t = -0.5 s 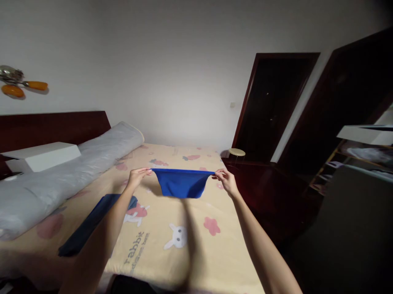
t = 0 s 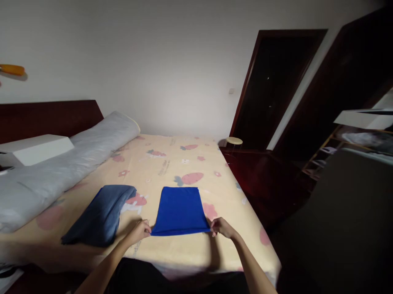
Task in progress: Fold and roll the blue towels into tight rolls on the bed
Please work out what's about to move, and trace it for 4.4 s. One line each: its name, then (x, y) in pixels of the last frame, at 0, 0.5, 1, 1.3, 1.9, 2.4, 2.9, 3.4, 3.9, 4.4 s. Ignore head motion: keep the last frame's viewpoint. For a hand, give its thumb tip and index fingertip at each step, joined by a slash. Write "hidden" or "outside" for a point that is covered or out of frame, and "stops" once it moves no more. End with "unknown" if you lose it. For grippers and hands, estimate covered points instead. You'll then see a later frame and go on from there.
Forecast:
bright blue towel: (181, 212) (180, 225) stops
right hand: (212, 232)/(212, 232) (216, 259)/(212, 260) (197, 243)/(191, 239) (180, 247)/(176, 234) (196, 249)/(199, 235) (185, 249)/(186, 235) (193, 245)/(195, 231) (191, 238)/(195, 226) (181, 229)/(180, 218) (182, 223)/(182, 213)

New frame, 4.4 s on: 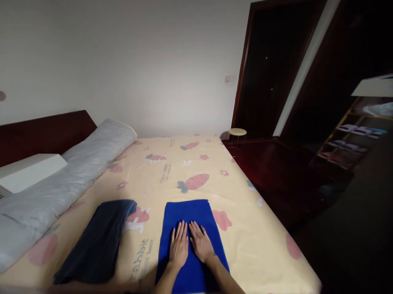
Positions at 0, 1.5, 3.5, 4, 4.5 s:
left hand: (184, 239)/(186, 225) (175, 212)/(172, 203) unknown
right hand: (192, 237)/(190, 224) (199, 209)/(203, 200) unknown

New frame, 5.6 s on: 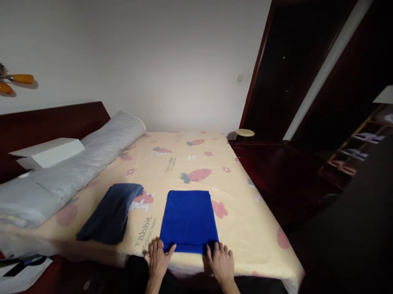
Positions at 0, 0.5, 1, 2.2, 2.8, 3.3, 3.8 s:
left hand: (169, 245)/(164, 245) (177, 247)/(179, 245) (175, 244)/(172, 247) (158, 244)/(162, 241) (163, 239)/(167, 237) (177, 240)/(180, 233) (172, 239)/(175, 235)
right hand: (212, 248)/(214, 247) (207, 251)/(201, 241) (201, 250)/(198, 246) (219, 248)/(215, 248) (215, 245)/(211, 238) (207, 241)/(201, 233) (200, 245)/(196, 236)

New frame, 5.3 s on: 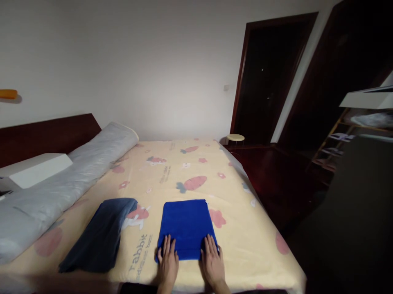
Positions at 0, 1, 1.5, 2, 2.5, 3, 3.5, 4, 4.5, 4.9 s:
bright blue towel: (186, 229) (186, 230) (186, 230) (186, 238) stops
left hand: (173, 252)/(177, 239) (181, 260)/(185, 249) (166, 260)/(174, 251) (166, 264)/(171, 257) (172, 263)/(178, 252) (180, 259)/(185, 248) (179, 254)/(183, 242) (176, 254)/(182, 243) (170, 253)/(174, 241) (165, 248)/(165, 236)
right hand: (199, 250)/(201, 237) (200, 258)/(194, 251) (211, 256)/(207, 252) (213, 258)/(209, 252) (200, 260)/(195, 248) (192, 259)/(187, 248) (189, 253)/(185, 244) (189, 249)/(185, 239) (195, 246)/(193, 236) (202, 242)/(201, 232)

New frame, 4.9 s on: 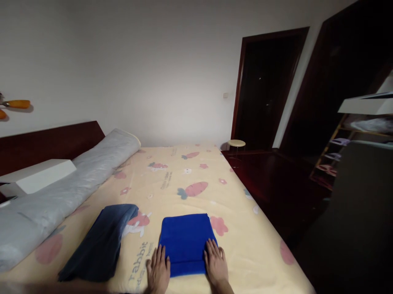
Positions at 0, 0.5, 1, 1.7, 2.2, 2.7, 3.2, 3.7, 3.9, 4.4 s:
bright blue towel: (187, 243) (187, 243) (187, 243) (187, 238) stops
left hand: (165, 257)/(166, 245) (171, 253)/(172, 241) (171, 278)/(179, 265) (169, 255)/(172, 249) (183, 254)/(189, 245) (174, 250)/(178, 242) (174, 245)/(175, 236) (169, 243)/(170, 231) (174, 246)/(179, 236) (162, 242)/(163, 233)
right hand: (203, 251)/(203, 241) (203, 248)/(202, 238) (208, 269)/(203, 265) (212, 257)/(207, 246) (197, 254)/(190, 248) (198, 253)/(195, 240) (199, 239)/(201, 231) (205, 236)/(207, 227) (201, 238)/(199, 228) (196, 238)/(196, 227)

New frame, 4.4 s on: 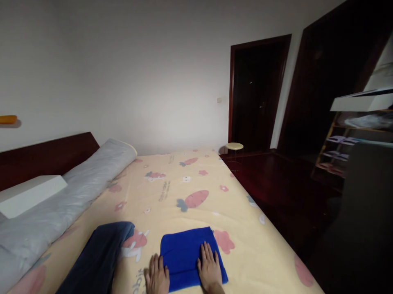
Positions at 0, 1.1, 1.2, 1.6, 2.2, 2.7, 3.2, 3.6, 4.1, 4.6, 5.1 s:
bright blue towel: (189, 257) (190, 257) (190, 259) (190, 257) (189, 274) (188, 272) (189, 270) (188, 272) (190, 269) (188, 271) (188, 272)
left hand: (161, 268)/(162, 255) outside/(188, 272) outside/(184, 274) outside/(175, 274) outside/(171, 288) (182, 289)/(183, 279) (183, 284)/(187, 274) (166, 283)/(166, 269) (174, 274)/(173, 260) outside/(177, 286) outside/(172, 280)
right hand: (199, 259)/(199, 245) (213, 292)/(202, 272) (214, 290)/(205, 272) (215, 278)/(208, 269) (215, 284)/(210, 280) (195, 290)/(189, 275) (188, 281)/(185, 270) (200, 270)/(199, 258) (210, 260)/(209, 248) outside/(207, 279) (216, 287)/(208, 280)

